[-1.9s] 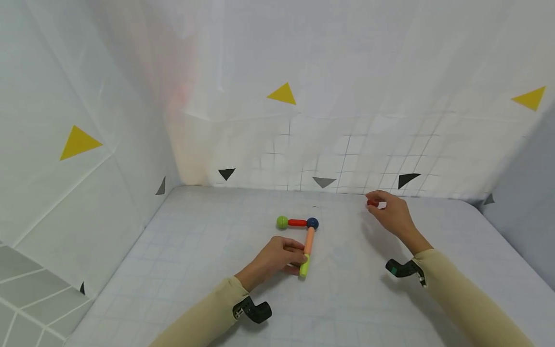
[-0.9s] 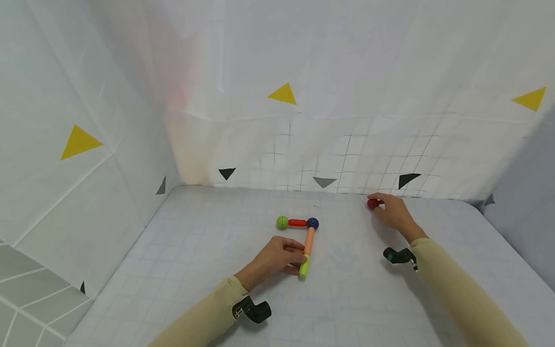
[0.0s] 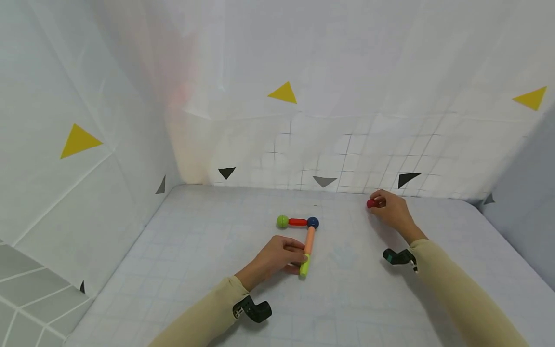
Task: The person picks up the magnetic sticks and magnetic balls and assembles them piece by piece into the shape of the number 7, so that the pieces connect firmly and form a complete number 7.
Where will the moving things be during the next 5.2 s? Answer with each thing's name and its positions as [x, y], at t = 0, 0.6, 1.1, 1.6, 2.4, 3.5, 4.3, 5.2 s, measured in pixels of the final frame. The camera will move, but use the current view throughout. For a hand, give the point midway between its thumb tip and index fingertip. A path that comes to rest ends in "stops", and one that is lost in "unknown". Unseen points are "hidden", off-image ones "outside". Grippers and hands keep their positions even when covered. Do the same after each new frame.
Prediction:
red magnetic ball: [372, 203] [366, 204] [360, 209] [353, 217] [344, 226] [331, 243] [316, 265] [309, 279]
right hand: [376, 204] [372, 206] [366, 210] [359, 217] [349, 227] [336, 245] [321, 268] [312, 282]

